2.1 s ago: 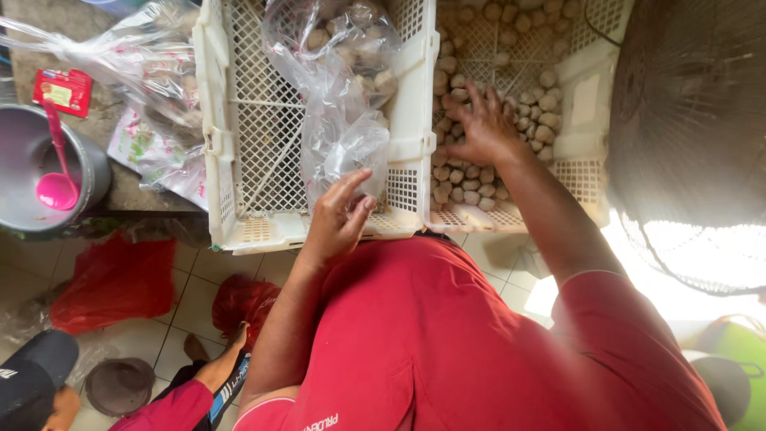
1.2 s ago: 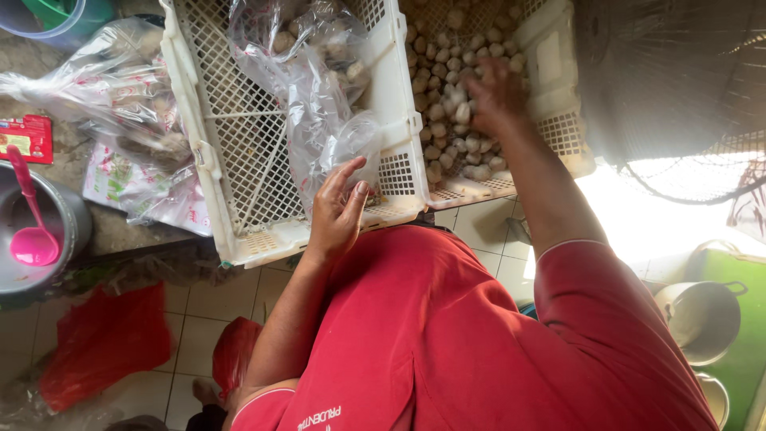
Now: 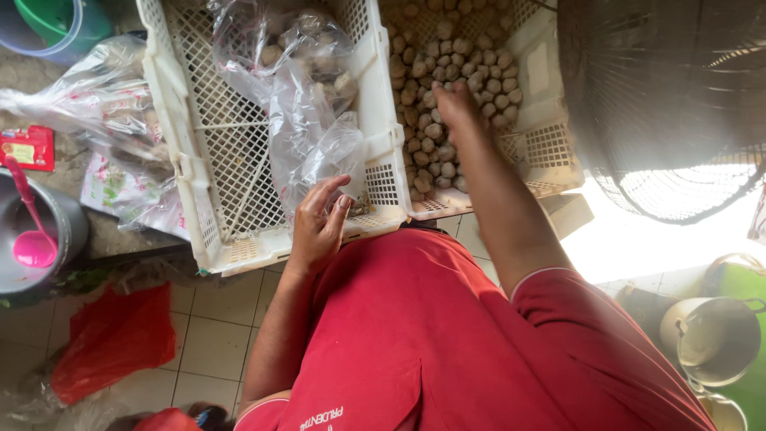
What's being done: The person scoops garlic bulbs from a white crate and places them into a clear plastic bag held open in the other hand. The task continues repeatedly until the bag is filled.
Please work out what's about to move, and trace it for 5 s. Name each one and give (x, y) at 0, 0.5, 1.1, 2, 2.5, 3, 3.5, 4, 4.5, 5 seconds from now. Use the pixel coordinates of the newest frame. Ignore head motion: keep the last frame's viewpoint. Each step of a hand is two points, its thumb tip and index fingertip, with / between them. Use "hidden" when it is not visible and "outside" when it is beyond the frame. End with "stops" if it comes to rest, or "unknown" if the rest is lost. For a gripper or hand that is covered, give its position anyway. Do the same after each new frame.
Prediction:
clear plastic bag: (316, 150) (311, 147) (306, 147) (278, 139) (295, 147) (299, 142) (298, 140) (292, 146) stops
handful of pale round bulbs: hidden hidden hidden hidden (469, 55) (428, 31) (427, 30) hidden hidden hidden
left hand: (346, 196)/(348, 177) (338, 191)/(340, 172) (331, 191)/(334, 172) (325, 183)/(325, 166) (329, 192)/(330, 173) stops
right hand: (436, 80)/(460, 83) (433, 102)/(438, 68) (427, 50)/(437, 15) (402, 56)/(402, 39) (505, 4)/(470, 23) (426, 31)/outside (420, 31)/outside (419, 33)/outside (403, 28)/outside outside

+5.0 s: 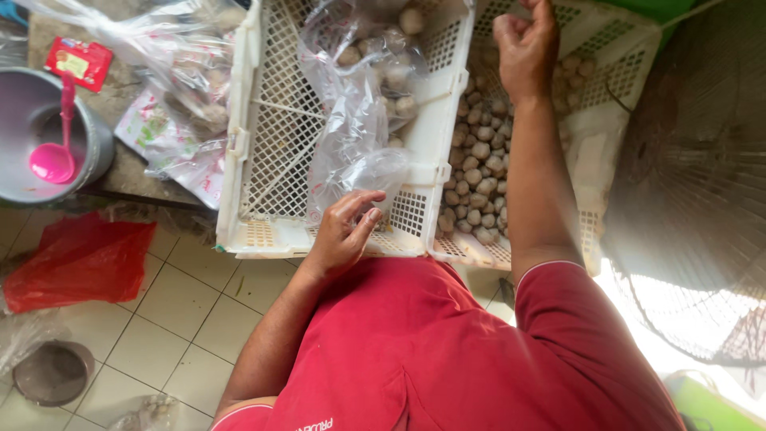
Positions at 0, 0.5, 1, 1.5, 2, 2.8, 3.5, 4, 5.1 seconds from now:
clear plastic bag: (356, 162) (359, 157) (361, 158) (363, 157) (367, 158) (325, 188) (372, 190) (371, 187) (355, 173)
handful of pale round bulbs: hidden hidden hidden (517, 133) (467, 204) (349, 216) (384, 203) (384, 199) (382, 191)
left hand: (376, 212)/(383, 196) (379, 210)/(385, 195) (374, 212)/(381, 197) (377, 210)/(385, 196) (385, 214)/(382, 165) (448, 252)/(470, 226) (338, 250)/(337, 181) (346, 250)/(338, 201) (347, 238)/(343, 189)
right hand: (494, 10)/outside (448, 101)/(460, 52) (468, 68)/(470, 41) (569, 110)/(527, 96) (485, 187)/(463, 175) (332, 199)/(303, 188) (405, 179)/(404, 150) (485, 188)/(485, 178) (493, 111)/(495, 108)

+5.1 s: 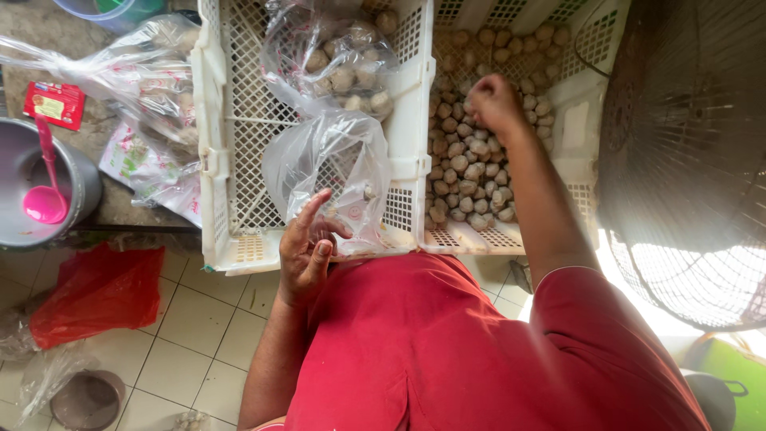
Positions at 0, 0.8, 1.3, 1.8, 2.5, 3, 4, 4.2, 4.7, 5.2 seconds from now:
clear plastic bag: (329, 177) (329, 172) (330, 175) (328, 173) (330, 173) (325, 178) (302, 191) (304, 188) (324, 191) (321, 185)
handful of pale round bulbs: hidden hidden hidden (494, 112) (495, 107) (496, 104) (331, 212) (339, 200) (344, 195) hidden
left hand: (328, 243)/(321, 194) (326, 238)/(321, 190) (327, 239)/(323, 191) (327, 238)/(324, 191) (327, 232)/(324, 188) (325, 237)/(322, 190) (277, 285)/(297, 209) (280, 285)/(298, 207) (306, 256)/(305, 192) (316, 238)/(311, 183)
right hand: (471, 95)/(473, 91) (442, 119)/(438, 78) (445, 106)/(442, 72) (534, 78)/(495, 81) (456, 93)/(447, 83) (521, 90)/(500, 72) (364, 188)/(317, 173) (375, 176)/(332, 166) (414, 197)/(396, 176) (439, 169)/(427, 128)

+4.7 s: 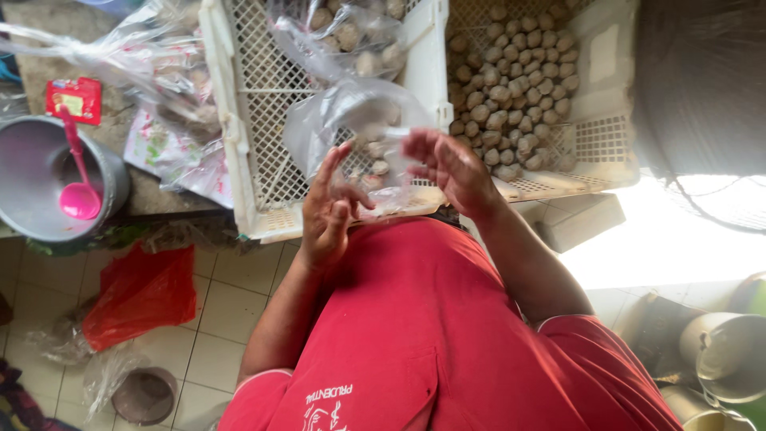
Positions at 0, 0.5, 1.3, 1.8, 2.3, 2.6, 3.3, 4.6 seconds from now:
clear plastic bag: (353, 141) (348, 138) (326, 125) (347, 131) (354, 129) (356, 128) (352, 132) (347, 123)
handful of pale round bulbs: hidden hidden hidden (543, 54) (525, 102) (550, 85) (542, 83) (534, 87)
left hand: (343, 208)/(333, 147) (350, 192)/(337, 140) (351, 162)/(330, 123) (351, 189)/(337, 148) (351, 192)/(341, 151) (351, 192)/(340, 148) (342, 190)/(325, 146) (390, 167)/(384, 125)
right hand: (443, 143)/(419, 129) (459, 123)/(443, 80) (449, 66)/(447, 49) (584, 20)/(550, 7) (540, 84)/(532, 66) (602, 72)/(560, 46) (600, 63)/(553, 43) (566, 56)/(542, 50)

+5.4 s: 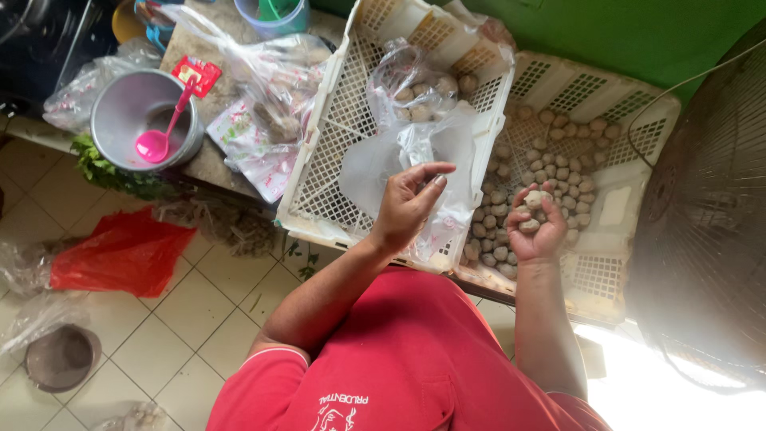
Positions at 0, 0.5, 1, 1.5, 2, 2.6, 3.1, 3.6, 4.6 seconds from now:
clear plastic bag: (407, 180) (412, 181) (407, 179) (401, 185) (391, 175) (398, 196) (390, 184) (385, 185) (395, 197)
handful of pale round bulbs: (534, 210) (541, 207) (549, 210) (532, 215) (410, 209) (461, 226) (451, 193) (448, 220) (461, 225)
left hand: (443, 183)/(453, 171) (430, 172)/(438, 151) (412, 176)/(421, 158) (396, 182)/(406, 165) (390, 202)/(404, 181) (382, 252)/(383, 204) (360, 255)/(360, 197) (375, 254)/(383, 200) (371, 253)/(381, 206)
right hand: (545, 199)/(548, 186) (584, 208)/(562, 186) (595, 210)/(565, 184) (547, 207)/(551, 189) (410, 201)/(402, 178) (468, 210)/(465, 202) (457, 173)/(468, 152) (452, 208)/(452, 191) (460, 205)/(468, 188)

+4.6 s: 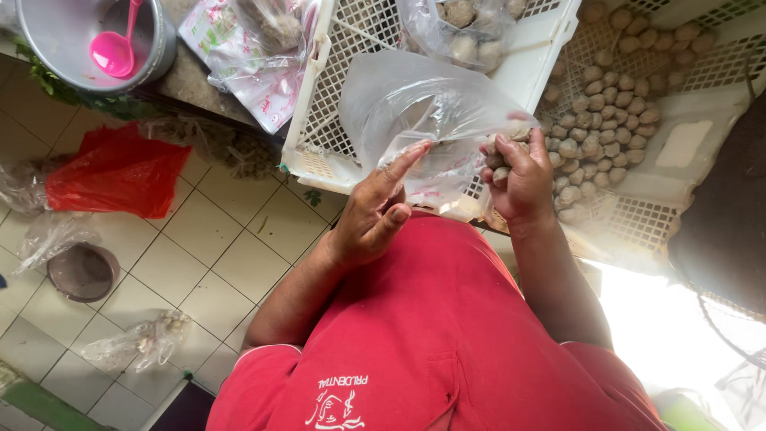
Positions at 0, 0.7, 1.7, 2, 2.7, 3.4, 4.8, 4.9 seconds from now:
clear plastic bag: (429, 129) (437, 124) (433, 118) (425, 123) (429, 124) (432, 122) (431, 112) (433, 111)
handful of pale round bulbs: (500, 162) (512, 152) (439, 145) (493, 125) (507, 153) (502, 154) (445, 99) (447, 98)
left hand: (405, 210)/(416, 145) (424, 202)/(437, 135) (421, 201)/(430, 132) (419, 202)/(429, 133) (427, 204)/(439, 138) (423, 199)/(437, 135) (393, 167)/(391, 112) (393, 168)/(391, 113)
right hand: (503, 137)/(515, 115) (521, 135)/(525, 112) (486, 102)/(432, 100) (549, 88)/(500, 77) (546, 129)/(513, 117) (535, 132)/(505, 117) (528, 137)/(532, 117) (532, 127)/(535, 110)

